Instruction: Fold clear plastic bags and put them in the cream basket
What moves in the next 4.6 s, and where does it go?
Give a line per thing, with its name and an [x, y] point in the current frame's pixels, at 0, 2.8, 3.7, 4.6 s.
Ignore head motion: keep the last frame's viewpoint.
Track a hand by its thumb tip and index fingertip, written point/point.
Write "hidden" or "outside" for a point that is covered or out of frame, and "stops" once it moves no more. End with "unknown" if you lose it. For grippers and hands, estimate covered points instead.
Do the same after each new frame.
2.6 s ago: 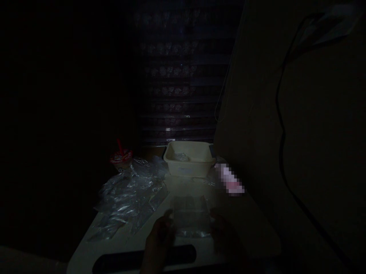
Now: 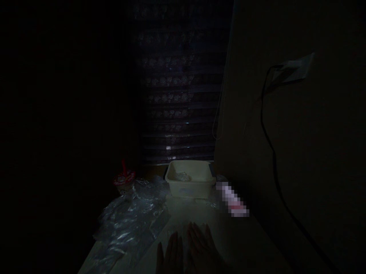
clear plastic bag: [185, 240] [187, 230] [185, 234] [192, 236]
left hand: [181, 258]/[183, 242] [175, 212]/[177, 219] [176, 225]/[176, 230] [176, 234]/[180, 221]
right hand: [190, 254]/[184, 234] [206, 213]/[197, 216] [201, 226]/[199, 225] [208, 218]/[206, 217]

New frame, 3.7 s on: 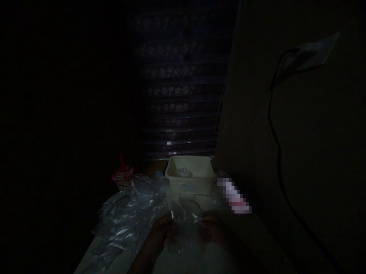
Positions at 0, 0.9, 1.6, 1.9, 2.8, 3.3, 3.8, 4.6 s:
clear plastic bag: [185, 230] [192, 232] [187, 232] [186, 233] [193, 234] [194, 237] [193, 238] [192, 221]
left hand: [176, 221]/[176, 227] [175, 230]/[180, 217] [178, 244]/[186, 225] [177, 247]/[185, 227] [182, 244]/[185, 225] [183, 250]/[186, 227] [183, 249]/[188, 236] [189, 221]/[188, 225]
right hand: [201, 222]/[200, 222] [209, 214]/[207, 213] [182, 252]/[179, 225] [184, 251]/[182, 224] [207, 230]/[206, 215] [209, 243]/[201, 239] [202, 229]/[193, 219] [192, 215]/[190, 217]

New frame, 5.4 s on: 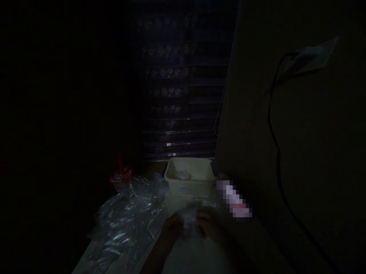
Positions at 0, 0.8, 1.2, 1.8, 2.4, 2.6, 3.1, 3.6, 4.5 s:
clear plastic bag: [190, 224] [190, 226] [189, 227] [189, 229] [189, 229] [190, 229] [193, 228] [189, 232] [189, 229]
left hand: [185, 220]/[186, 225] [183, 223]/[185, 208] [191, 235]/[194, 216] [192, 237]/[193, 218] [191, 237]/[193, 218] [191, 237]/[193, 218] [189, 234]/[192, 217] unknown
right hand: [194, 220]/[195, 227] [201, 225]/[194, 214] [190, 240]/[186, 217] [188, 242]/[185, 219] [187, 243]/[185, 219] [187, 243]/[185, 219] [195, 222]/[190, 211] [196, 231]/[194, 227] [181, 217]/[180, 212]

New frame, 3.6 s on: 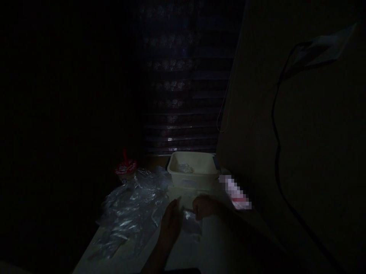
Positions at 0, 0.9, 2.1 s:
right hand: [198, 220]/[196, 217] [184, 207]/[183, 203] [189, 210]/[192, 215]

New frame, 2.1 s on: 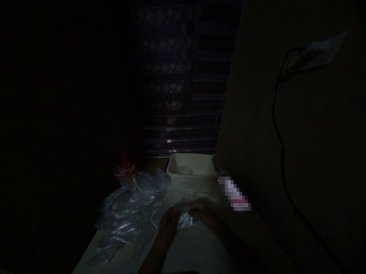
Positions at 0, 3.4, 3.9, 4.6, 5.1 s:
clear plastic bag: [185, 218] hidden [182, 168] stops
left hand: [179, 211]/[181, 212] [169, 165]/[168, 162] stops

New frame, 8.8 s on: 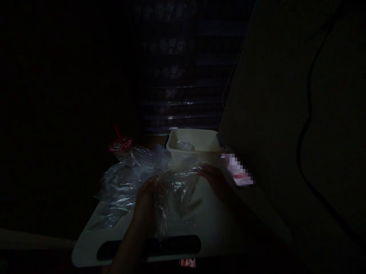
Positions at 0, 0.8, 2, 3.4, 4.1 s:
clear plastic bag: [177, 198] [184, 203] [192, 203] [192, 204] [196, 203]
left hand: [158, 181]/[158, 177] [179, 227]/[182, 209] [200, 232]/[195, 206] [216, 256]/[215, 224] [192, 207]/[189, 189]
right hand: [197, 171]/[195, 175] [200, 217]/[195, 204] [211, 206]/[208, 190] [195, 187]/[188, 177] [206, 224]/[202, 203]

